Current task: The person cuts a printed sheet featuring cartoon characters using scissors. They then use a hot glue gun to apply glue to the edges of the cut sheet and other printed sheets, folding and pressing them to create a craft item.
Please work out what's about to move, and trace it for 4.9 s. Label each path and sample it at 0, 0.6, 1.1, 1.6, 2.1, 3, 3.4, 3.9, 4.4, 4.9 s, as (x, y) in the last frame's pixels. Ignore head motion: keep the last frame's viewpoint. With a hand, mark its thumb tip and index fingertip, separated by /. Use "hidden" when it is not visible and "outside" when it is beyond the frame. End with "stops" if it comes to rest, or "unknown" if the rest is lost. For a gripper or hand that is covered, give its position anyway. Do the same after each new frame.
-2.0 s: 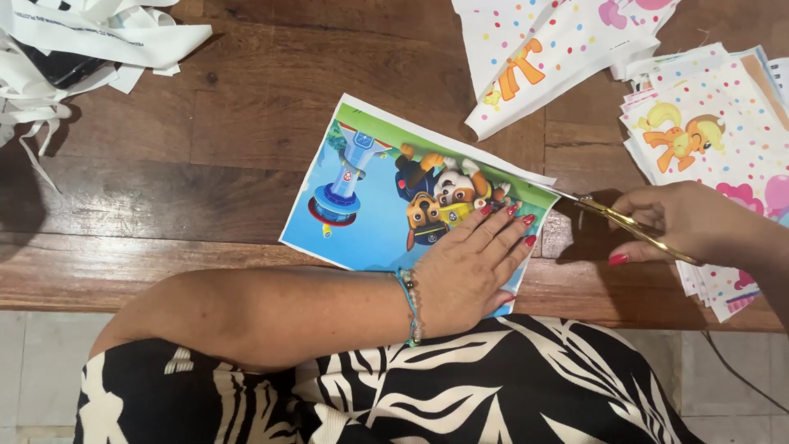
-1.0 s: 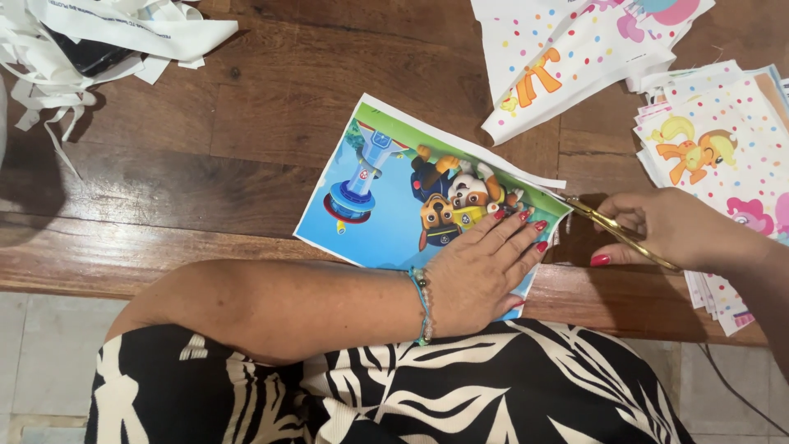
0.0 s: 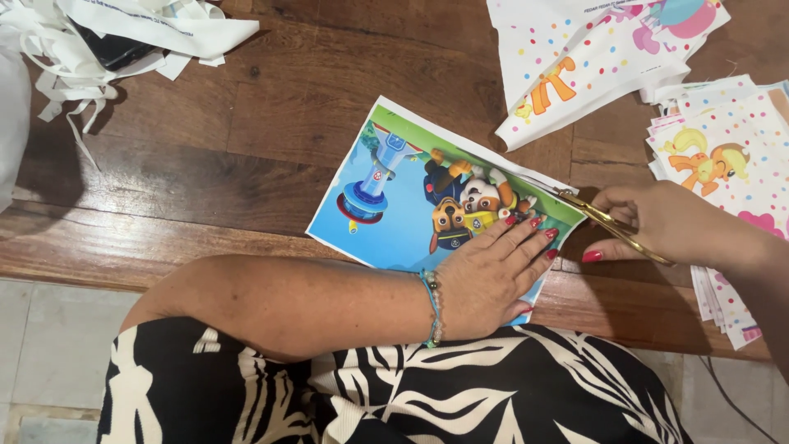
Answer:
gold-handled scissors: (573, 201) (562, 193) (547, 187) (539, 181) (535, 177) (520, 172) (511, 170) (504, 166) (497, 158) (484, 150)
right hand: (582, 258)/(597, 232) (574, 252)/(580, 220) (563, 246)/(567, 214) (555, 239)/(568, 206) (553, 236)/(577, 202) (544, 228)/(553, 201) (537, 224)/(550, 204) (534, 219)/(543, 195) (527, 212)/(539, 184) (512, 208)/(528, 181)

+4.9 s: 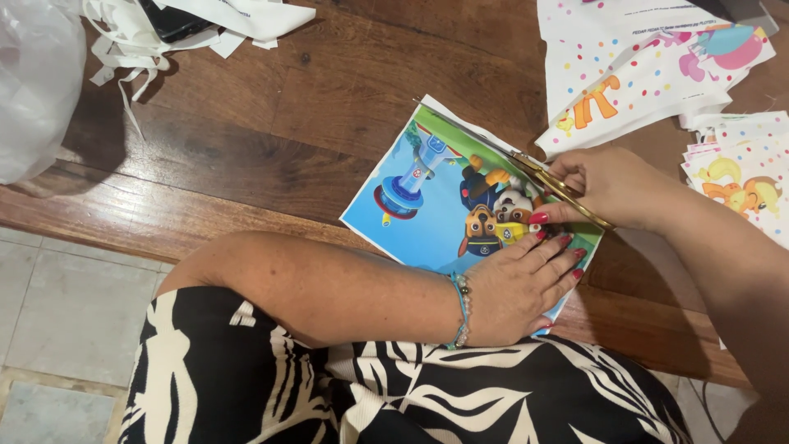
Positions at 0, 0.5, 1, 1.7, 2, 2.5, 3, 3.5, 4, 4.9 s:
Paw Patrol printed sheet: (473, 213) (474, 213) (475, 214) (474, 214) (474, 214) (475, 214) (474, 213) (486, 223) (490, 231) (487, 223)
gold-handled scissors: (520, 159) (511, 153) (503, 146) (495, 137) (491, 133) (488, 132) (476, 74) (432, 7) stops
thin white trimmed strip: (538, 163) (538, 163) (538, 163) (538, 163) (538, 163) (538, 163) (538, 163) (552, 152) outside hidden
left hand: (552, 324)/(579, 273) (553, 324)/(579, 273) (554, 323)/(579, 272) (553, 324)/(579, 274) (553, 325)/(579, 274) (549, 324)/(577, 274) (571, 307)/(583, 237) (553, 199)/(508, 113) (379, 29)/outside (384, 31)/(354, 68)
right hand: (540, 220)/(557, 195) (527, 212)/(546, 186) (518, 205)/(541, 180) (512, 195)/(531, 167) (507, 195)/(527, 158) (501, 189)/(526, 157) (478, 129)/(507, 80) (511, 101)/(519, 49) (579, 204)/(582, 193) outside

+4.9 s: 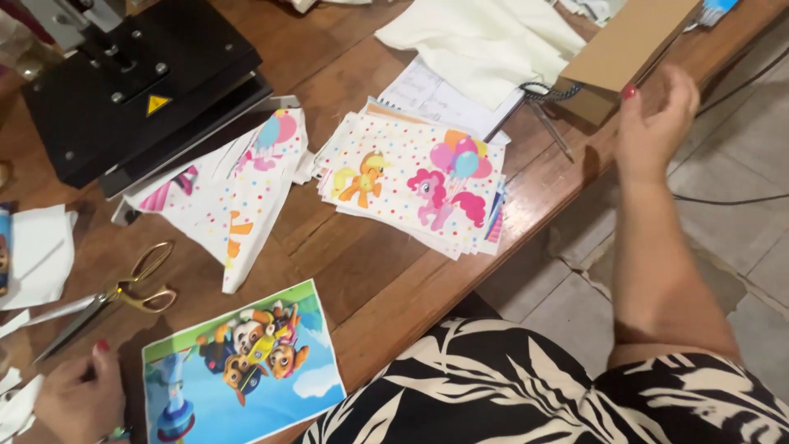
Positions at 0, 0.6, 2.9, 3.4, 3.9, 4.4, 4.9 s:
Paw Patrol printed sheet: (240, 368) (240, 368) (240, 368) (240, 368) (261, 376) (249, 377) (242, 404)
brown cardboard box: (623, 55) (601, 60) hidden hidden hidden hidden hidden
blue and black electric cutter: (715, 10) (715, 10) hidden hidden (399, 249) (348, 288) (349, 280)
left hand: (95, 344)/(99, 380) (100, 353)/(104, 383) (111, 358)/(109, 399) (124, 351)/(124, 370) (176, 358)/(162, 366) (158, 375)/(149, 369) (175, 398)/(176, 391)
right hand: (637, 90)/(665, 66) (605, 32)/outside unknown

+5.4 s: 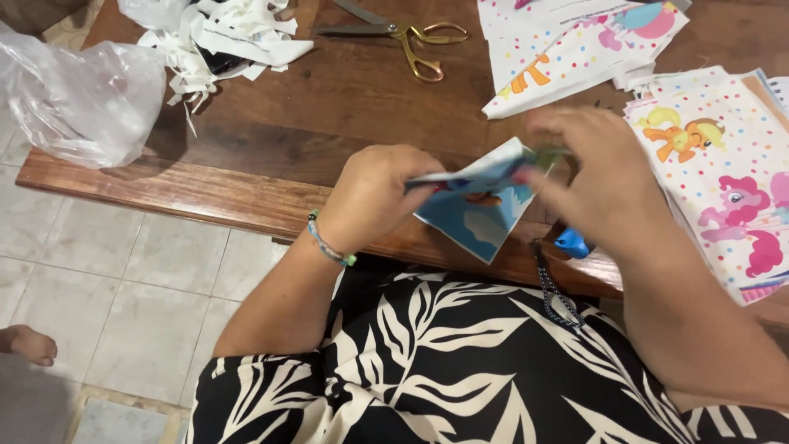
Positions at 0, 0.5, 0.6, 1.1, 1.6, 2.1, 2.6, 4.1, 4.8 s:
Paw Patrol printed sheet: (481, 191) (573, 222) (598, 223) (700, 179) (702, 189) (711, 172) stops
gold-handled scissors: (397, 31) (397, 31) (397, 31) (397, 31) (397, 31) (397, 31) (397, 31) outside outside
blue and black electric cutter: (572, 238) (572, 238) (572, 238) (572, 238) (572, 238) (572, 238) (572, 238) (588, 169) (593, 184)
pony and Minnie printed roll: (567, 43) (567, 43) (567, 43) (567, 43) (567, 43) (566, 26) (566, 25) (549, 47) (555, 40)
left hand: (437, 186)/(447, 183) (479, 187)/(510, 177) (494, 159)/(525, 153) (727, 71)/(709, 73) (691, 79)/(699, 62) (517, 108)/(515, 89) (516, 98)/(529, 78) (341, 5)/(341, 5) (533, 112)/(526, 74)
right hand: (516, 184)/(521, 122) (651, 243)/(660, 220) (691, 257)/(714, 238) (783, 242)/outside outside outside outside (588, 204)/(623, 156) (586, 219)/(617, 166)

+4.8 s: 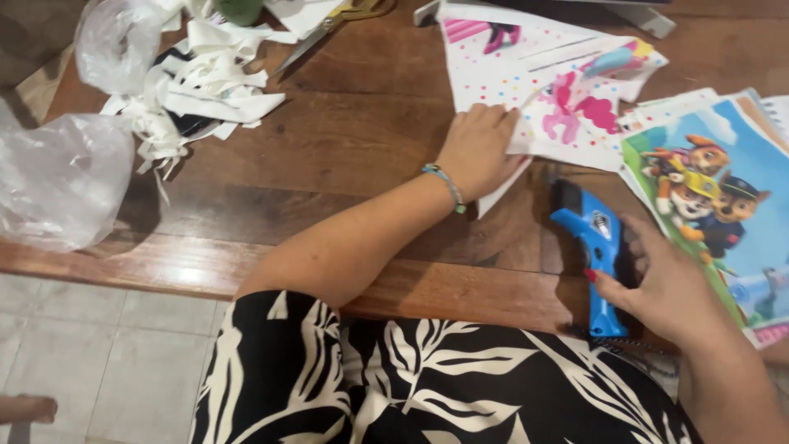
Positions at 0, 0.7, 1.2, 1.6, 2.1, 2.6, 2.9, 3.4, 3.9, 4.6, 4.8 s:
blue and black electric cutter: (598, 253) (616, 296) (705, 320) (694, 305) (689, 302) (663, 283) (667, 284) stops
pony and Minnie printed roll: (542, 86) (583, 76) (492, 170) (487, 167) (461, 183) (463, 181) (467, 177) (478, 157) stops
left hand: (527, 161)/(515, 122) (531, 69)/(531, 72) (441, 301)/(468, 264) (440, 263)/(444, 261) (416, 325)/(445, 285) (437, 321)/(442, 297) (439, 303)/(436, 294) (472, 254)/(451, 227) (480, 255)/(470, 233) (475, 226)/(464, 218) (469, 213)/(460, 216)
right hand: (593, 281)/(620, 218) (636, 345)/(630, 282) (696, 352)/(688, 290) (683, 348)/(672, 285) (684, 336)/(657, 292) (656, 306)/(638, 260) (662, 304)/(640, 261) (664, 305)/(645, 264) (668, 297)/(641, 267) stops

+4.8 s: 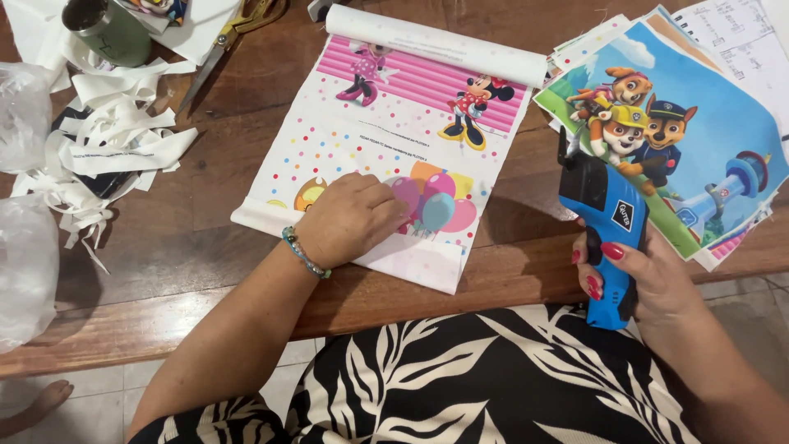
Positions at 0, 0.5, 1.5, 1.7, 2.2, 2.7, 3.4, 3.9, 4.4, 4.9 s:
blue and black electric cutter: (609, 232) (606, 230) (612, 228) (620, 235) (604, 215) (592, 214) (600, 181) (587, 192) stops
pony and Minnie printed roll: (394, 146) (392, 145) (391, 148) (388, 149) (376, 153) (370, 150) (379, 155) stops
left hand: (403, 207)/(395, 212) (399, 204)/(386, 210) (410, 228)/(399, 214) (444, 295)/(466, 254) (441, 284)/(461, 264) (432, 276)/(457, 256) (437, 284)/(458, 266) stops
right hand: (609, 245)/(584, 219) (610, 249)/(580, 215) (614, 245)/(585, 203) (615, 256)/(601, 218) (619, 252)/(618, 204) (623, 248)/(610, 200) (618, 218)/(613, 167) (606, 235)/(598, 178) (609, 234)/(602, 174) (603, 237)/(602, 181)

